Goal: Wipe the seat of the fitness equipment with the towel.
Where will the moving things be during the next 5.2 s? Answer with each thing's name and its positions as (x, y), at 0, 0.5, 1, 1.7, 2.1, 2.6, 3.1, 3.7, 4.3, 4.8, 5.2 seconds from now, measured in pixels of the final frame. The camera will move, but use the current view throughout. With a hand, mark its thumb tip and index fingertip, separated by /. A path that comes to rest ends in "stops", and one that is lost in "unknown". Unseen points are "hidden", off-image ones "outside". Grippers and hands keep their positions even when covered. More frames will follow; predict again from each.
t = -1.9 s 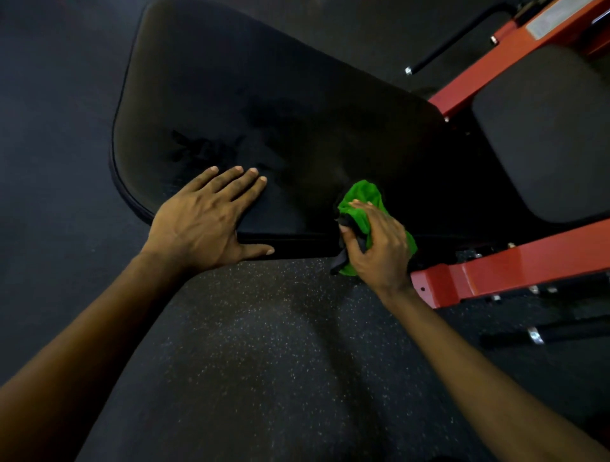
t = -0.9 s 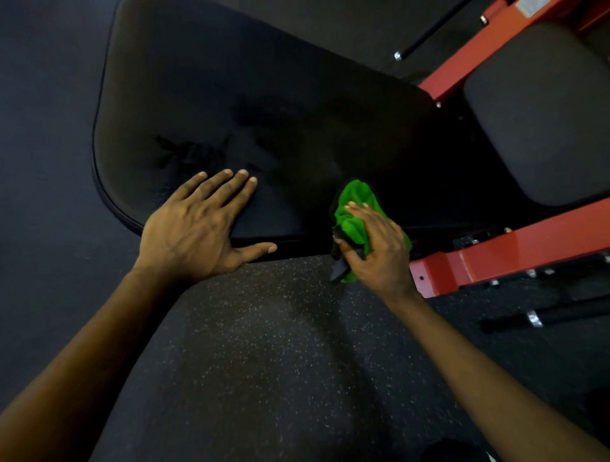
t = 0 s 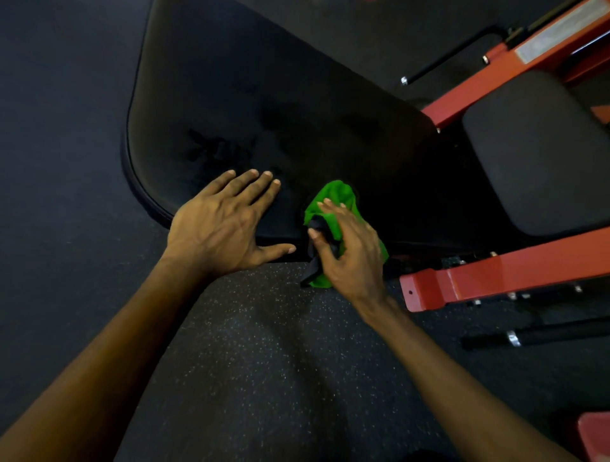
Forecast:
green and dark grey towel: (332, 227) (324, 193) (360, 228) (396, 243) (390, 237) (383, 239) (401, 241) (408, 240) (417, 236) (425, 231) (431, 243)
left hand: (292, 244)/(271, 177) (291, 244)/(270, 177) (293, 246)/(274, 175) (334, 257)/(327, 199) (327, 249)/(319, 199) (325, 247)/(315, 199) (331, 247)/(319, 198) (365, 248)/(360, 199) (381, 251)/(370, 200) stops
right hand: (315, 230)/(323, 205) (305, 179)/(316, 153) (344, 218)/(353, 200) (380, 230)/(388, 216) (386, 233)/(394, 216) (370, 240)/(377, 218) (385, 240)/(393, 223) (398, 239)/(406, 223) (405, 233)/(412, 220) (422, 214)/(430, 210) (426, 232)/(435, 225)

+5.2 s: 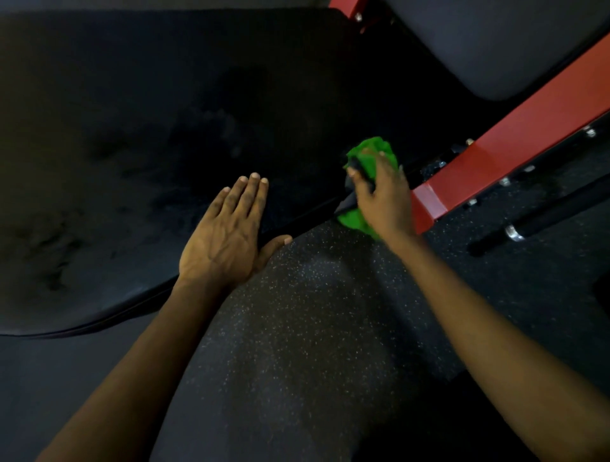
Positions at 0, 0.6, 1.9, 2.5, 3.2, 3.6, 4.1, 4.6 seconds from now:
green and dark grey towel: (367, 181) (366, 171) (389, 160) (410, 151) (418, 157) (417, 167) (438, 159) (443, 158)
left hand: (289, 233)/(260, 177) (290, 234)/(259, 177) (334, 212)/(317, 157) (334, 210)/(314, 162) (341, 209)/(316, 159) (388, 184)/(385, 133) (398, 176)/(389, 127) (400, 175)/(390, 128)
right hand: (352, 174)/(367, 156) (352, 154)/(367, 140) (380, 142)/(390, 131) (398, 134)/(410, 122) (414, 141)/(430, 131) (409, 161)/(425, 145) (437, 141)/(445, 132) (440, 141)/(447, 130)

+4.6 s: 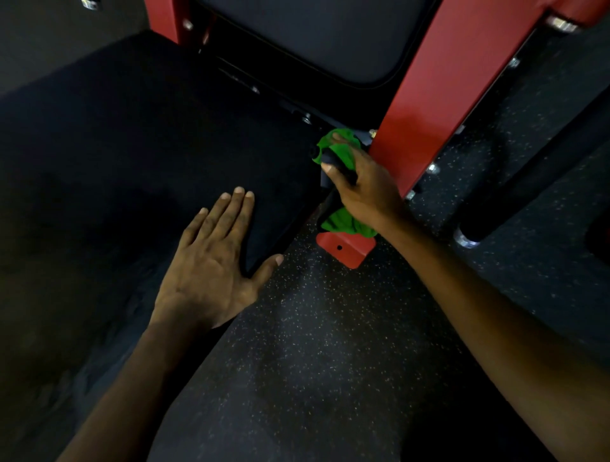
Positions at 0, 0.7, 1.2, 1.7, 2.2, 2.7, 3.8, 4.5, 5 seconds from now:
green and dark grey towel: (341, 179) (310, 147) (303, 139) (300, 133) (317, 149) (271, 114) (303, 131) (302, 132) (316, 146)
left hand: (278, 251)/(244, 188) (278, 252)/(245, 193) (275, 253)/(243, 198) (276, 254)/(246, 200) (275, 252)/(245, 198) (276, 256)/(247, 203) (273, 252)/(242, 198) stops
right hand: (325, 164)/(333, 139) (281, 142)/(280, 118) (273, 128)/(276, 105) (265, 121)/(269, 95) (287, 131)/(294, 114) (235, 104)/(246, 88) (265, 121)/(275, 108) (264, 125)/(280, 107) (281, 136)/(291, 114)

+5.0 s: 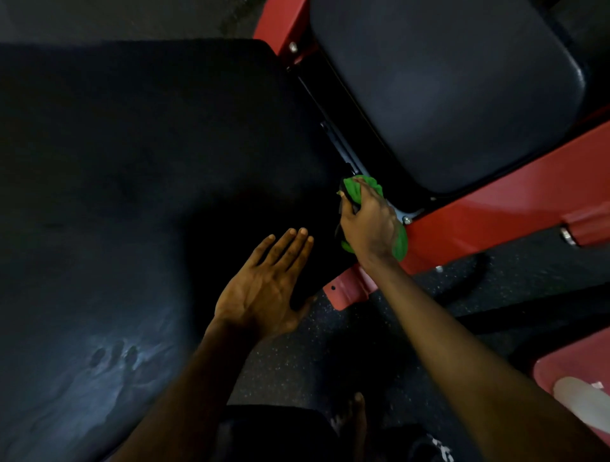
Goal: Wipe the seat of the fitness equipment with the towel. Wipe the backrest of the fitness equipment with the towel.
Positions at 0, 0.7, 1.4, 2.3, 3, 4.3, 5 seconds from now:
green and dark grey towel: (368, 217) (367, 214) (369, 231) hidden hidden hidden hidden
right hand: (346, 198)/(358, 182) (349, 197)/(362, 184) (353, 210)/(361, 194) unknown

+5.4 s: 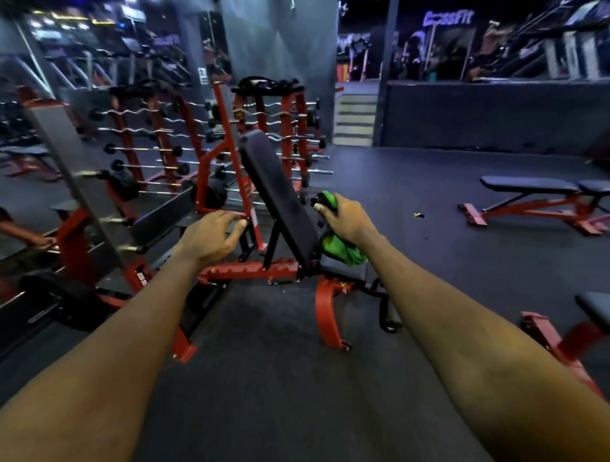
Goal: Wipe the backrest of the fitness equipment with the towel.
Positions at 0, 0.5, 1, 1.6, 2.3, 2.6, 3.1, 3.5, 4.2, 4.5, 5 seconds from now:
green and dark grey towel: (337, 232) (336, 215) (335, 186) (312, 160) (277, 149) (265, 151) (266, 150) (268, 163) (255, 156) (259, 164) (257, 162)
left hand: (242, 223)/(238, 220) (264, 203)/(259, 203) (273, 173)/(270, 176) (265, 150)/(262, 151) (251, 141)/(251, 134) (250, 142)/(251, 134) stops
right hand: (317, 206)/(326, 208) (319, 190)/(327, 195) (323, 167)/(330, 172) (301, 145)/(307, 149) (266, 138)/(270, 140) (258, 146)/(262, 143) (258, 145)/(261, 140) (259, 165)/(261, 155) (250, 159)/(247, 147) (255, 170)/(251, 155) (253, 169)/(252, 153)

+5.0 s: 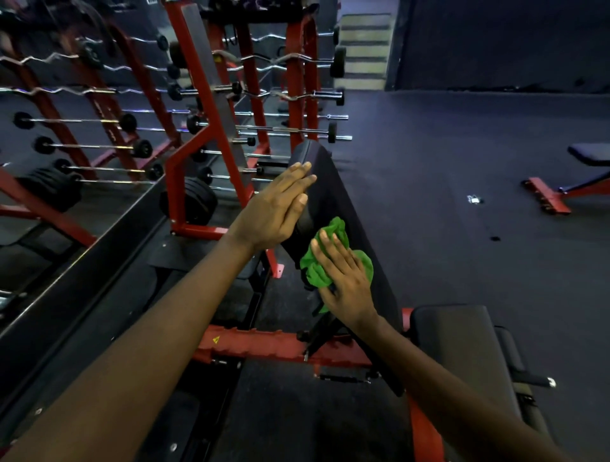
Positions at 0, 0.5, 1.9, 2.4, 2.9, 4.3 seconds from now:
green and dark grey towel: (333, 260) (334, 261) (349, 264) (361, 280) (366, 284) (363, 275)
left hand: (303, 194)/(310, 176) (305, 195)/(310, 175) (317, 200)/(311, 174) (318, 217)/(317, 194) stops
right hand: (321, 274)/(317, 238) (323, 270)/(320, 235) (329, 275)/(332, 235) (338, 284)/(347, 246) (345, 288)/(353, 255) (342, 265)/(348, 242)

